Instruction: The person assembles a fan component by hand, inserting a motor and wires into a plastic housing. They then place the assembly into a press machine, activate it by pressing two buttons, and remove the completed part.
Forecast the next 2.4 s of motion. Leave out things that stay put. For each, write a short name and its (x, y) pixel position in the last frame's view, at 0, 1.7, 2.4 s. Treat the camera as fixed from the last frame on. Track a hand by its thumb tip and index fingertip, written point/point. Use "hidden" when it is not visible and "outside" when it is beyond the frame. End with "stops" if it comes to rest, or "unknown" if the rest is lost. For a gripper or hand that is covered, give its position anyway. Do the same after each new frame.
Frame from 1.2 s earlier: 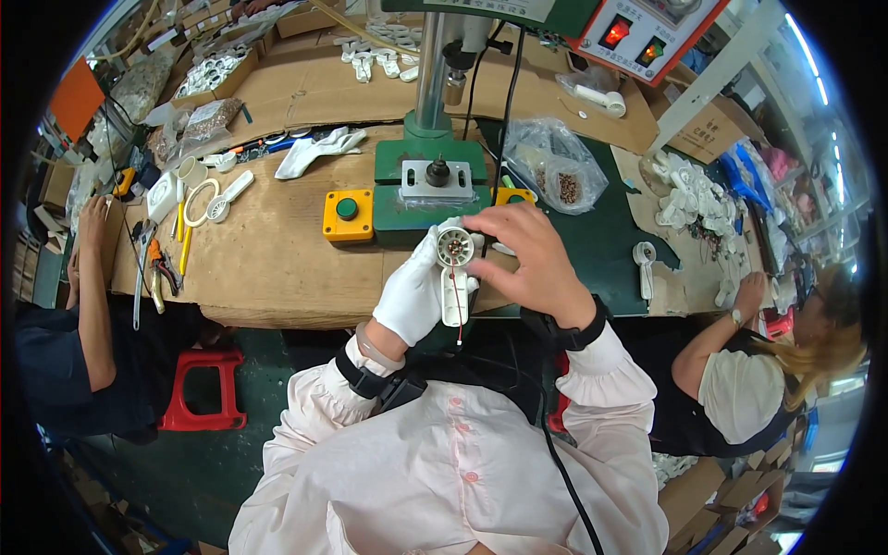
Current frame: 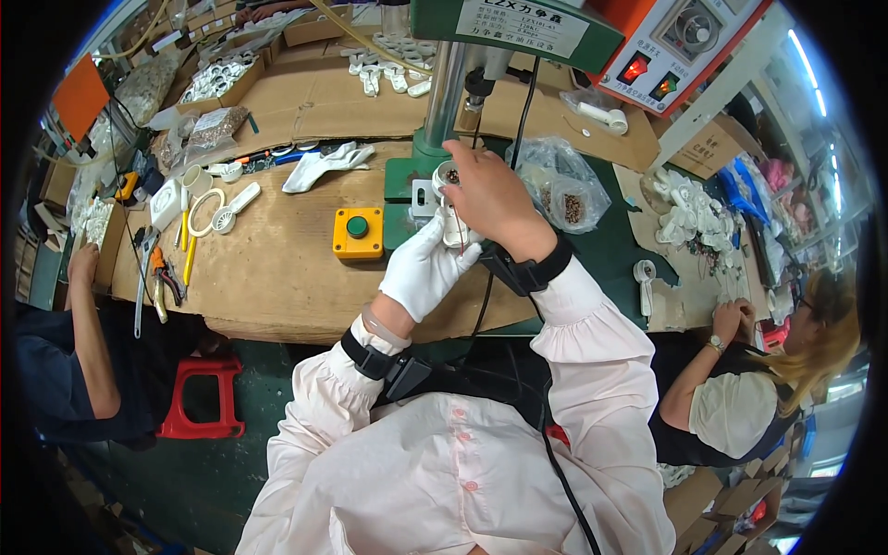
small brass bushing: hidden (571, 204) (478, 182)
left hand: (431, 214)/(456, 203) (321, 263)/(306, 238) (325, 263)/(309, 238)
right hand: (447, 189)/(449, 147) (573, 208)/(572, 205) (489, 181)/(489, 178)

